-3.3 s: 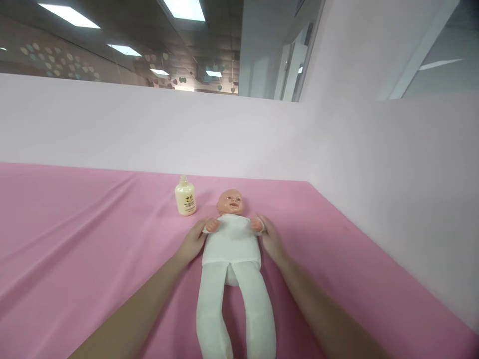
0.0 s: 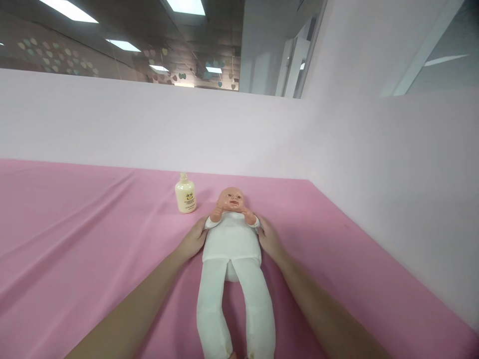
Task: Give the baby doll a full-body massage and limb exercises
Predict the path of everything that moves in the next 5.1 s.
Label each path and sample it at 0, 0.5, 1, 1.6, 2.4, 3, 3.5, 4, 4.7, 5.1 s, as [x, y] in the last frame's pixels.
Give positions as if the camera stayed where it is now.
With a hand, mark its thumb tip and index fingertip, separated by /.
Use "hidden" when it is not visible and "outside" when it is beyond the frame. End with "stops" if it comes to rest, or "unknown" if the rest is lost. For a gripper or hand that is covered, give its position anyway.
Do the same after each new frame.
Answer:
left hand: [211, 227]/[214, 213] [205, 221]/[203, 212] [198, 217]/[197, 210] [205, 231]/[216, 214] [195, 215]/[186, 205] [205, 227]/[214, 214] unknown
right hand: [256, 225]/[253, 213] [262, 220]/[266, 207] [270, 218]/[278, 205] [260, 227]/[252, 214] unknown

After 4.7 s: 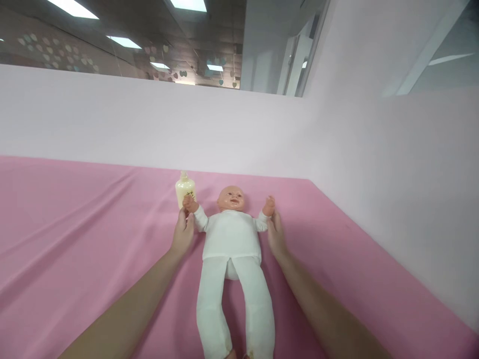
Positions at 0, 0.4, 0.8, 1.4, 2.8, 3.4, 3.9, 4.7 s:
left hand: [193, 212]/[193, 204] [188, 211]/[190, 203] [208, 223]/[213, 213] stops
right hand: [269, 217]/[271, 204] [274, 217]/[276, 202] [256, 227]/[249, 214] stops

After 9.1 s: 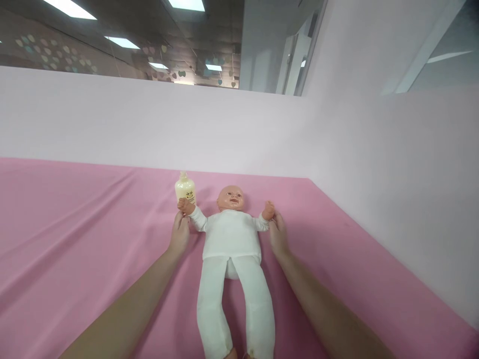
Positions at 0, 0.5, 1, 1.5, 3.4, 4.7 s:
left hand: [188, 215]/[191, 208] [186, 215]/[188, 206] [210, 229]/[217, 217] [190, 218]/[188, 210] [196, 215]/[192, 207] [206, 221]/[199, 210]
right hand: [269, 220]/[269, 205] [276, 219]/[279, 203] [258, 231]/[247, 217] [275, 218]/[278, 205] [269, 219]/[272, 205] unknown

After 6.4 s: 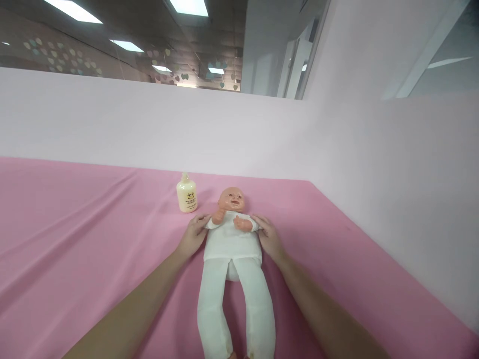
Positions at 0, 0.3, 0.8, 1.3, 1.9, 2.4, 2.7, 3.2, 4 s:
left hand: [209, 226]/[215, 217] [208, 228]/[214, 214] [201, 219]/[197, 213] [205, 223]/[204, 212] [208, 224]/[205, 210] [202, 218]/[196, 211] [206, 220]/[201, 209] [210, 227]/[217, 215] [204, 219]/[195, 204]

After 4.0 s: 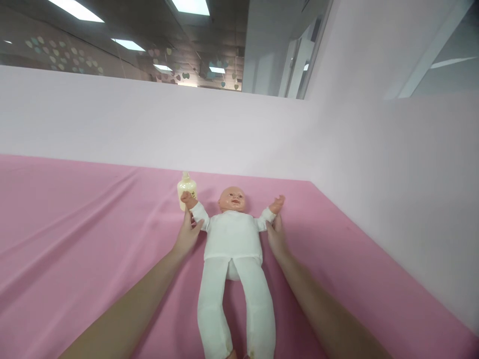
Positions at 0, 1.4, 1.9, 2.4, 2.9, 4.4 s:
left hand: [205, 219]/[195, 203] [202, 217]/[195, 205] [208, 226]/[215, 214] [208, 222]/[208, 211] [205, 219]/[198, 210] [204, 219]/[201, 209]
right hand: [266, 219]/[275, 204] [266, 220]/[275, 206] [260, 226]/[253, 214] [262, 222]/[264, 210] [265, 221]/[271, 209] [266, 222]/[274, 208]

